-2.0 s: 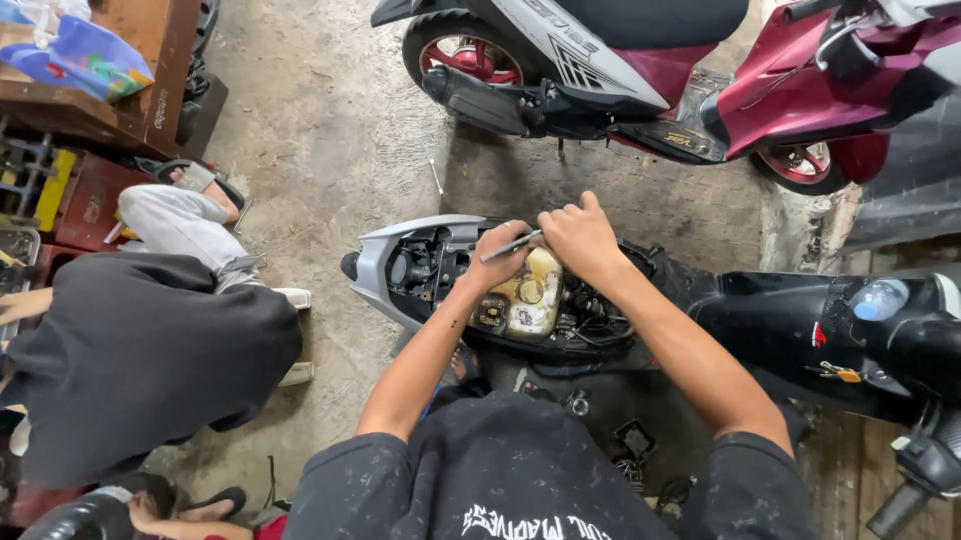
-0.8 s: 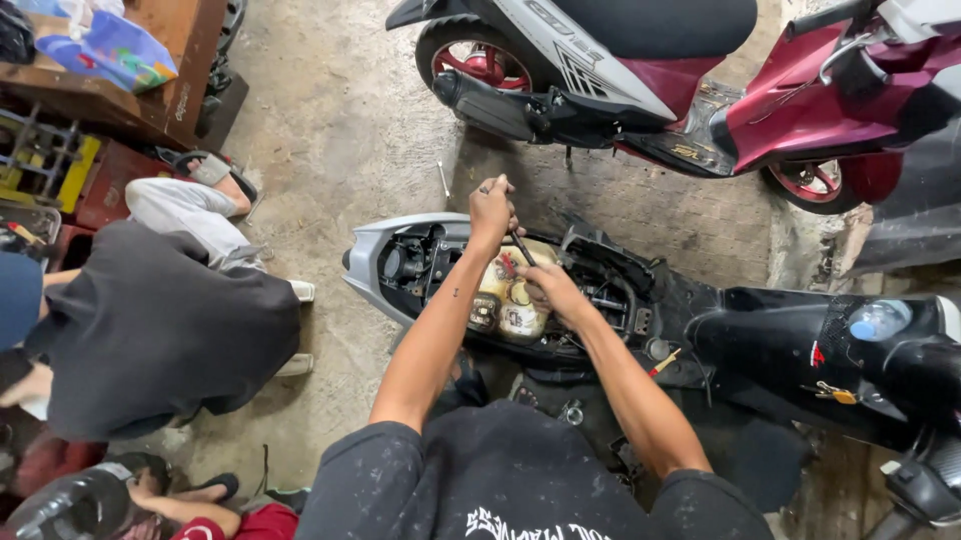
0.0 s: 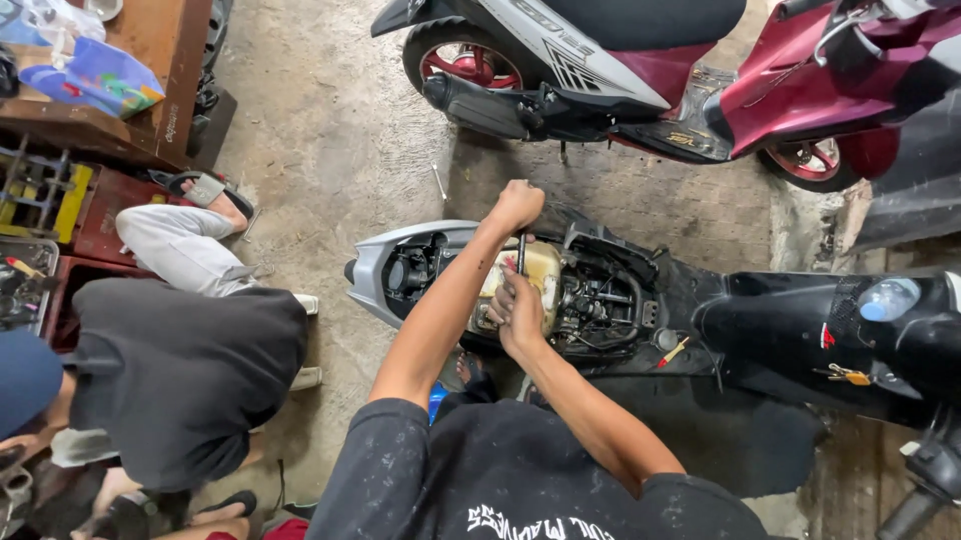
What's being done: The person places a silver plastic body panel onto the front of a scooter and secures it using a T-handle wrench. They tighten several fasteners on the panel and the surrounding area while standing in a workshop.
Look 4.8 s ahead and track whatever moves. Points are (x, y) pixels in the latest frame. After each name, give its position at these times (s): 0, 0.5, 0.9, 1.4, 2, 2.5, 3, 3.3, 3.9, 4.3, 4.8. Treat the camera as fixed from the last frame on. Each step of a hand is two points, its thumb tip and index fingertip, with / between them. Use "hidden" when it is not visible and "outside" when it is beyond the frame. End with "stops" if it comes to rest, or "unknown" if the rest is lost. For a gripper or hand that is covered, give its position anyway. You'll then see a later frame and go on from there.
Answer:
T-handle wrench: (521, 255) (513, 258) (518, 254) (520, 257) (511, 249) (528, 243) (522, 248) (524, 244) (519, 243) (539, 243) (511, 311)
left hand: (534, 198)/(537, 205) (559, 209)/(548, 215) (554, 168)/(557, 200) (517, 256)/(528, 242) (457, 273)/(472, 256) (496, 241)/(517, 245) (492, 242)/(508, 246) (488, 225)/(505, 233) (492, 211)/(506, 220) (484, 296)/(474, 291) (494, 312)/(479, 296)
right hand: (505, 268)/(516, 293) (494, 264)/(488, 281) (500, 257)/(481, 277) (508, 276)/(519, 276) (527, 248)/(534, 229) (540, 240)/(542, 223) (535, 241)/(540, 226) (536, 243)/(544, 229) (529, 248)/(539, 234) (561, 235)/(583, 237) (528, 317)/(533, 312)

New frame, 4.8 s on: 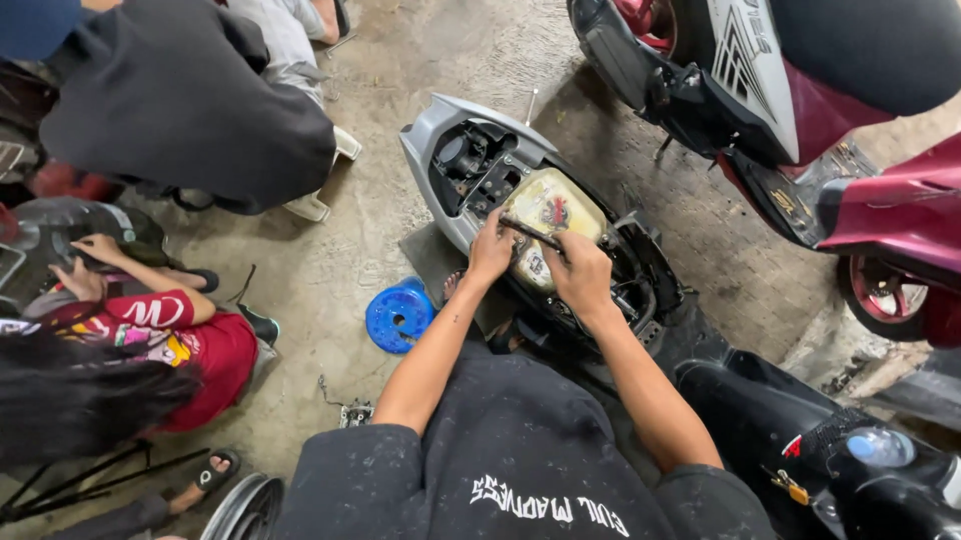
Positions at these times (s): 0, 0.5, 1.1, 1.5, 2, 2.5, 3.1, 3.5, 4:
T-handle wrench: (530, 234) (508, 241) (500, 227) (502, 221) (506, 221) (510, 227) (579, 272) (632, 359) (621, 357)
left hand: (514, 227)/(508, 207) (505, 232)/(497, 204) (460, 174)/(463, 181) (495, 154)/(496, 160) (513, 159)/(514, 163) (523, 158)/(521, 165) (561, 280)/(574, 261) (608, 349)/(618, 344) (593, 343)/(599, 337)
right hand: (544, 245)/(551, 243) (529, 252)/(531, 240) (504, 238)/(509, 243) (500, 226)/(501, 243) (501, 229)/(506, 249) (499, 235)/(501, 251) (588, 290)/(593, 311) (626, 374)/(637, 388) (622, 366)/(617, 376)

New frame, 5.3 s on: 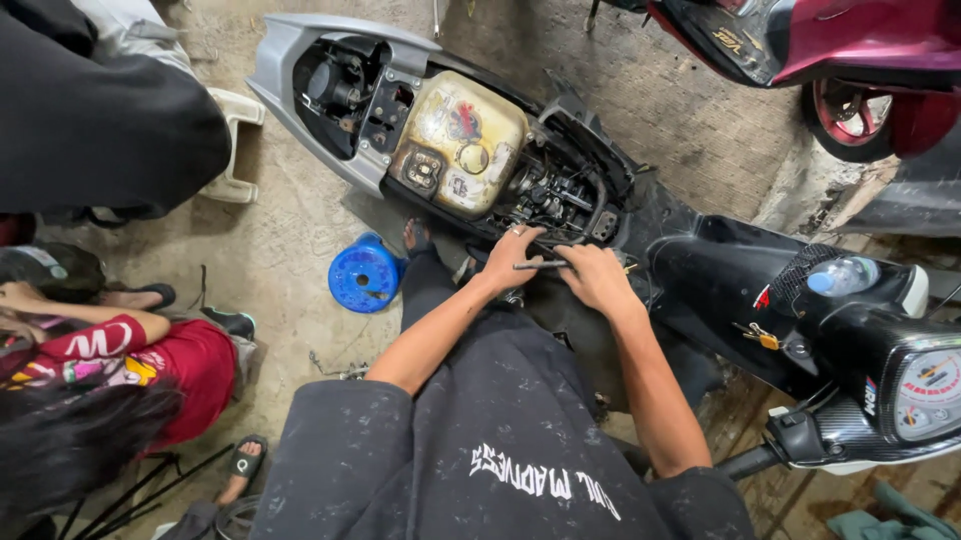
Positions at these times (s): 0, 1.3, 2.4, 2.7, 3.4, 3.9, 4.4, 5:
T-handle wrench: (544, 264) (558, 246) (586, 225) (592, 194) (599, 169) (599, 111) (601, 140) (631, 123)
left hand: (539, 258)/(544, 231) (581, 168)/(585, 207) (569, 211)/(562, 209) (592, 185)/(581, 176) (595, 161)/(581, 155) (591, 35)/(610, 64) (627, 49)/(624, 86) (661, 80)/(641, 97)
right hand: (563, 271)/(557, 250) (547, 262)/(548, 276) (595, 247)/(592, 247) (593, 213)/(585, 214) (602, 182)/(595, 183) (592, 132)/(597, 130) (576, 168)/(574, 175) (615, 163)/(613, 147)

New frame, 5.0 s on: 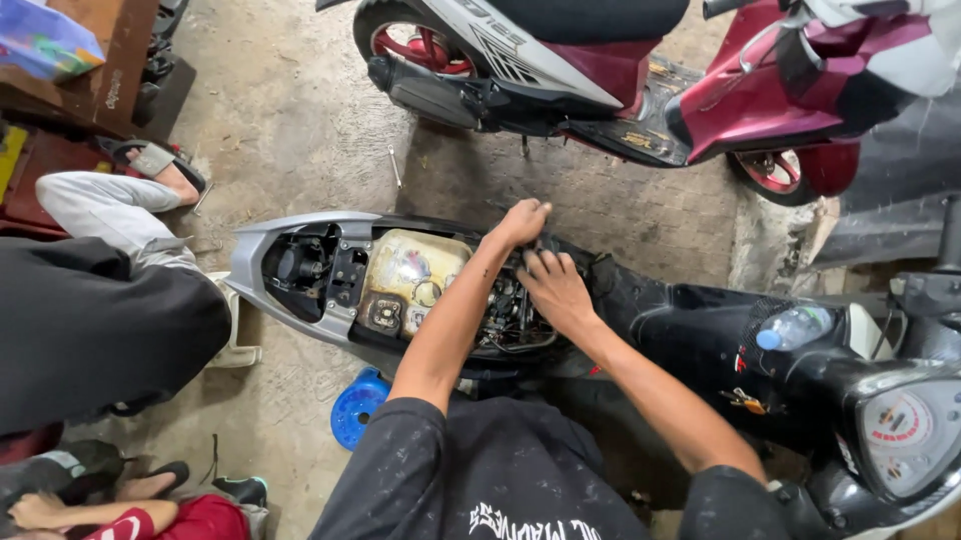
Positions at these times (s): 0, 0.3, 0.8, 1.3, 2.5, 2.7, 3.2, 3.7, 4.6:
T-handle wrench: (538, 246) (528, 237) (523, 267) (523, 264) (537, 332) (516, 367) (480, 455) (499, 532) outside
left hand: (552, 208)/(545, 221) (516, 212)/(512, 214) (516, 296)/(519, 294) (515, 283)/(517, 294) (497, 304)/(508, 319) (488, 315)/(486, 313) (511, 365)/(513, 358) (540, 492)/(537, 486) outside
right hand: (532, 281)/(523, 270) (524, 269)/(523, 264) (511, 263)/(523, 263) (512, 257)/(519, 261) (567, 336)/(577, 353) (544, 410)/(537, 426) (457, 528)/(470, 514) outside outside

